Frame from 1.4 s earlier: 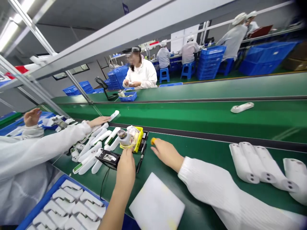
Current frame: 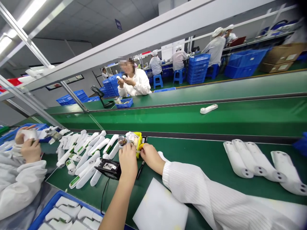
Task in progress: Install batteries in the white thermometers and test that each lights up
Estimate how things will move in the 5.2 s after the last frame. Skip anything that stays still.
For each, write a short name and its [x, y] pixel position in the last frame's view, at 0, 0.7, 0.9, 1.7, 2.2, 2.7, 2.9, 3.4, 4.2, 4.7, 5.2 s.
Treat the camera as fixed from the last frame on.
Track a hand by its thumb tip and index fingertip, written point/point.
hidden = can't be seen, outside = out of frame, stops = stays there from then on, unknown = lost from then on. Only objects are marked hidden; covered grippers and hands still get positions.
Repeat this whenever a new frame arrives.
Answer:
white thermometer: [209, 109] [209, 109] [209, 109] [209, 109] [234, 94] outside [277, 118] [216, 121] [185, 124] [190, 124] [185, 125]
green battery: hidden hidden hidden hidden hidden hidden hidden [260, 132] [189, 138] [192, 139] hidden
green battery: hidden hidden hidden hidden hidden hidden hidden [279, 127] [236, 132] [216, 134] [196, 144]
left hand: [133, 149]/[135, 147] [139, 154]/[139, 141] [140, 153]/[139, 139] [182, 120]/[175, 114] [181, 112]/[176, 112] [200, 99]/[194, 96] [196, 109]/[197, 104] [177, 118]/[182, 113] [166, 117]/[174, 114] [168, 115]/[171, 112] [164, 122]/[168, 120]
right hand: [140, 151]/[140, 152] [157, 146]/[158, 148] [157, 152]/[154, 153] outside outside outside outside [257, 121]/[251, 120] [192, 144]/[196, 151] [212, 127]/[207, 138] [192, 144]/[187, 136]

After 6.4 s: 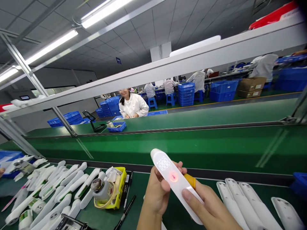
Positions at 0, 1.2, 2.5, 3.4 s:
white thermometer: [176, 182] [176, 184] [166, 156] [112, 152]
white thermometer: [230, 204] [230, 204] [230, 204] [213, 201]
left hand: [167, 188]/[178, 169] [166, 178]/[179, 163] [176, 157]/[173, 156] [219, 208]/[216, 189]

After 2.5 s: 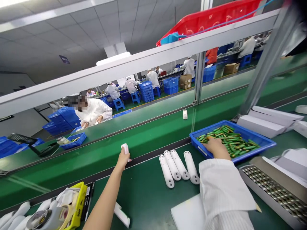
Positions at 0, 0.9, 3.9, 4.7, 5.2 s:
white thermometer: [126, 151] [30, 174] stops
white thermometer: [166, 171] [149, 170] [94, 178] [110, 169] [113, 169]
left hand: [130, 149]/[129, 149] [147, 173]/[147, 161] [67, 171]/[75, 167] [91, 172]/[103, 158] [91, 175]/[108, 156]

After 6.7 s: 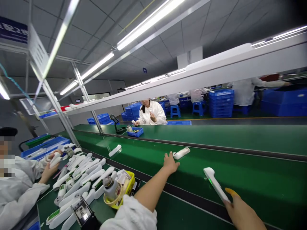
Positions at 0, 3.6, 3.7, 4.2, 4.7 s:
white thermometer: [216, 185] [136, 162] stops
white thermometer: [181, 153] [158, 186] [160, 187] [158, 186] [151, 184]
green battery: hidden [197, 193] [193, 192] [173, 192] [162, 205]
green battery: hidden hidden hidden [183, 210] [174, 216]
left hand: [181, 162]/[175, 154] [157, 166]/[164, 168] [159, 167]/[166, 170] [155, 165]/[162, 167] [151, 166]/[156, 173]
right hand: [226, 196]/[224, 199] [197, 186]/[198, 181] [195, 185]/[196, 181] [177, 196]/[177, 197] [159, 213]/[165, 215]

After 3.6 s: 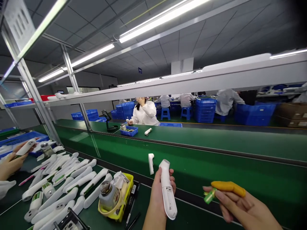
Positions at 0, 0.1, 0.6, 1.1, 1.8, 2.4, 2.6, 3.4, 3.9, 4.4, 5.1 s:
white thermometer: [167, 189] [169, 191] [169, 190] [169, 189] [169, 188] [185, 193] [180, 186] [186, 201] [189, 202] [200, 185] [173, 165]
green battery: [210, 195] [207, 195] [189, 196] [177, 212] [179, 207] hidden hidden hidden hidden hidden hidden
green battery: hidden hidden [204, 217] [193, 224] [211, 208] [196, 203] hidden hidden hidden hidden hidden
left hand: [162, 167]/[171, 169] [164, 168]/[173, 171] [162, 166]/[171, 169] [162, 167]/[172, 176] [161, 169]/[166, 161] [179, 175]/[174, 163] [179, 178]/[168, 162] [180, 205]/[185, 184] [181, 203]/[191, 184] [189, 184]/[187, 179] outside/[234, 223]
right hand: [213, 189]/[208, 183] [212, 188]/[207, 182] [196, 201]/[193, 201] [176, 222]/[181, 224] [206, 195]/[200, 195] [192, 203]/[189, 193] [190, 205]/[188, 187] [199, 212]/[185, 205] [198, 212]/[195, 228] [202, 191]/[205, 200] outside

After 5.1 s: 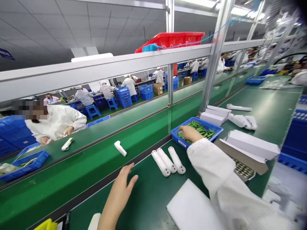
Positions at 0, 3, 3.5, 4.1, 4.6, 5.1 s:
white thermometer: [161, 163] hidden [76, 185] [79, 183] [89, 195] [74, 203]
green battery: hidden [50, 139] [82, 197] [86, 175] [91, 178] [92, 206]
green battery: hidden hidden [89, 176] [93, 161] [108, 174] [105, 199]
right hand: [174, 132]/[174, 130] [48, 135]/[52, 135] [74, 186]/[80, 186] [80, 170]/[86, 168] [92, 177]/[99, 179] [89, 218]/[97, 208]

